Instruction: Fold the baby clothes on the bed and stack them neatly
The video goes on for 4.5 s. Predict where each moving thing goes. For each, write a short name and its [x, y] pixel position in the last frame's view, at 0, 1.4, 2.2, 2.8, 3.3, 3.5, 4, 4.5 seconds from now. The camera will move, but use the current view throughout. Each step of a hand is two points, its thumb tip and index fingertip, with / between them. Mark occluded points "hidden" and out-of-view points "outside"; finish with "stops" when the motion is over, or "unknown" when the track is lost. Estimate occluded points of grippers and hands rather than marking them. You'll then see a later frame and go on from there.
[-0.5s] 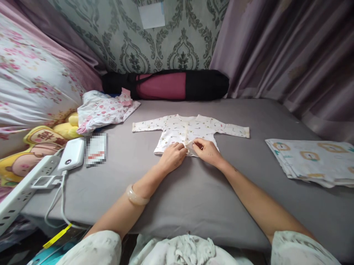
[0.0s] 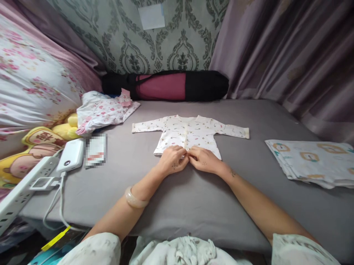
left hand: [186, 154]/[185, 158] [161, 145]/[157, 148] [157, 130]/[158, 127] [155, 128]/[156, 127] [180, 131]/[177, 125] [181, 133]/[175, 126] [185, 132]/[181, 125] [190, 138]/[185, 130]
right hand: [190, 157]/[188, 161] [164, 141]/[168, 132] unknown

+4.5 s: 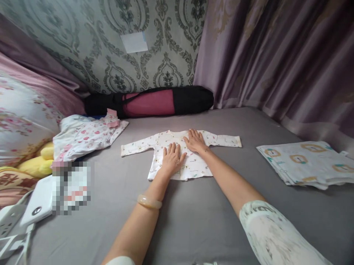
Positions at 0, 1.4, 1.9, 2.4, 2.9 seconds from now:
left hand: [185, 154]/[179, 145] [179, 151]/[170, 144] [172, 151]/[164, 144] [174, 149]/[168, 143] [172, 148]/[174, 145]
right hand: [185, 137]/[189, 131] [182, 138]/[188, 132] [163, 139]/[162, 133] [178, 132]/[180, 125] [181, 152]/[183, 142]

